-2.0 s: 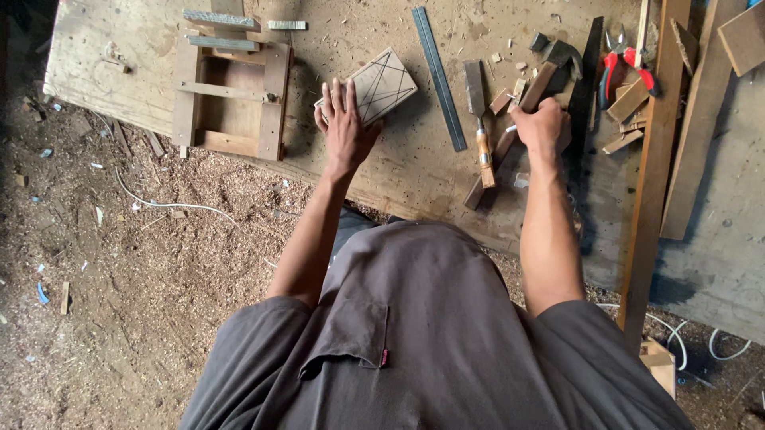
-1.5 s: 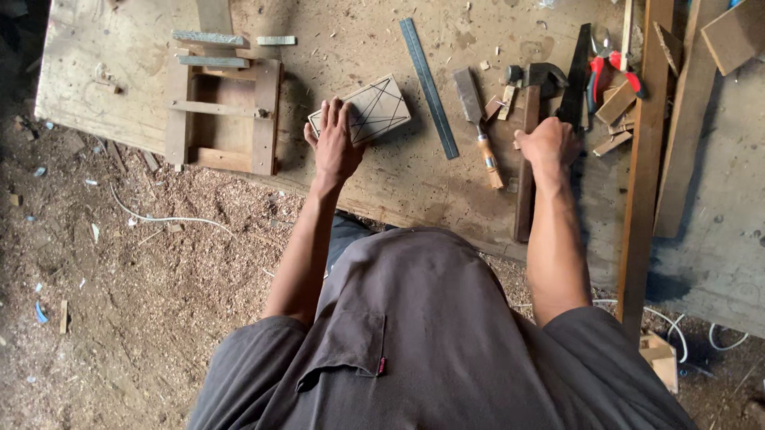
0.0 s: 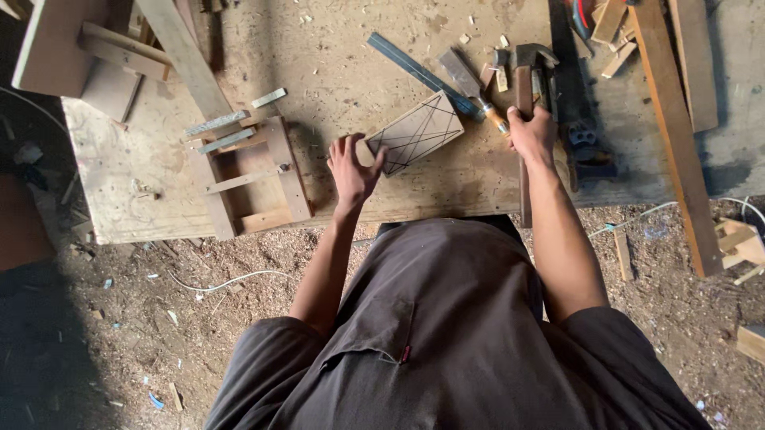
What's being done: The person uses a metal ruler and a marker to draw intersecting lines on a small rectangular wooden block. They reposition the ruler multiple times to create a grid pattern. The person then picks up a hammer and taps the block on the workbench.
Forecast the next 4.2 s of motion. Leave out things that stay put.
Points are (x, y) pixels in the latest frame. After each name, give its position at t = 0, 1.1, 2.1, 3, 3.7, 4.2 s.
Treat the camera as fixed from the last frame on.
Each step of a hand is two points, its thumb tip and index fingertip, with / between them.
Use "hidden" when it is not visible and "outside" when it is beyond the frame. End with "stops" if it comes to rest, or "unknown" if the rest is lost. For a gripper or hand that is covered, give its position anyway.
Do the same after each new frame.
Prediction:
small wooden block with lines on one face: (414, 133) (396, 144) stops
left hand: (384, 152)/(362, 136) (457, 129)/(449, 103) outside outside (420, 124)/(420, 125) (381, 147)/(378, 147)
right hand: (509, 107)/(515, 119) (488, 150)/(496, 116) (535, 106)/(538, 103) (542, 95)/(549, 88) (518, 115)/(523, 102) (509, 104)/(529, 79)

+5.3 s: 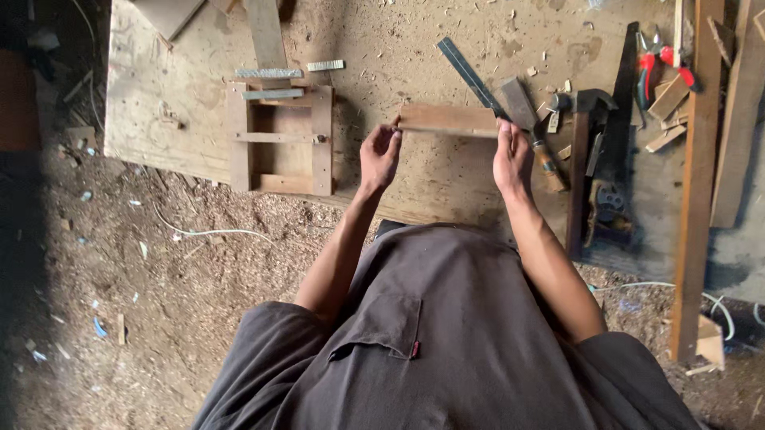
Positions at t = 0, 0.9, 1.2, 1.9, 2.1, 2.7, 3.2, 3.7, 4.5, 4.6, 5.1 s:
claw hammer with wooden handle: (580, 165) (580, 165) (580, 165) (582, 148) (583, 147) (554, 134) (495, 155) (488, 157) (496, 150) (495, 148) (484, 152)
left hand: (398, 133)/(397, 136) (416, 143)/(415, 133) (444, 132)/(446, 126) (440, 129)/(442, 117) (441, 128)/(444, 120) (445, 128)/(447, 113) (443, 129)/(446, 114) (444, 131)/(448, 120) (445, 129)/(447, 121) (443, 129)/(446, 119) (434, 134)/(443, 117)
right hand: (506, 127)/(498, 122) (488, 149)/(484, 147) (528, 146)/(537, 136) (568, 143)/(589, 137) (568, 140)/(596, 124) (538, 129)/(550, 127) (483, 153)/(491, 147) (476, 154)/(484, 142) (484, 151)/(494, 135) (486, 150)/(494, 133) (473, 149)/(480, 139)

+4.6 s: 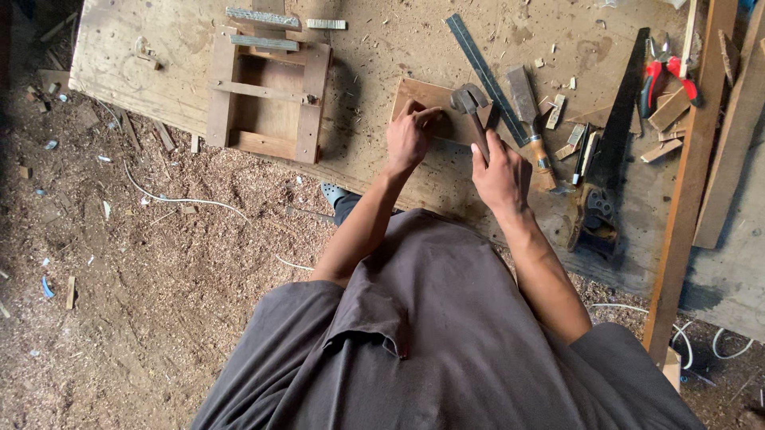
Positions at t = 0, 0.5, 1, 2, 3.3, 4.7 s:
small wooden block with lines on one face: (442, 112) (442, 112) (442, 112) (421, 106) (426, 111) (436, 116)
claw hammer with wooden handle: (484, 145) (472, 147) (473, 142) (499, 161) (459, 149) (468, 156)
left hand: (434, 118)/(439, 109) (425, 123)/(436, 106) (430, 119)/(437, 101) (428, 142)/(388, 105) (411, 124)/(395, 113) (394, 114)/(405, 87)
right hand: (474, 146)/(486, 130) (461, 143)/(470, 134) (462, 141)/(473, 131) (488, 156)/(499, 150) (452, 146)/(459, 131) (459, 150)/(466, 144)

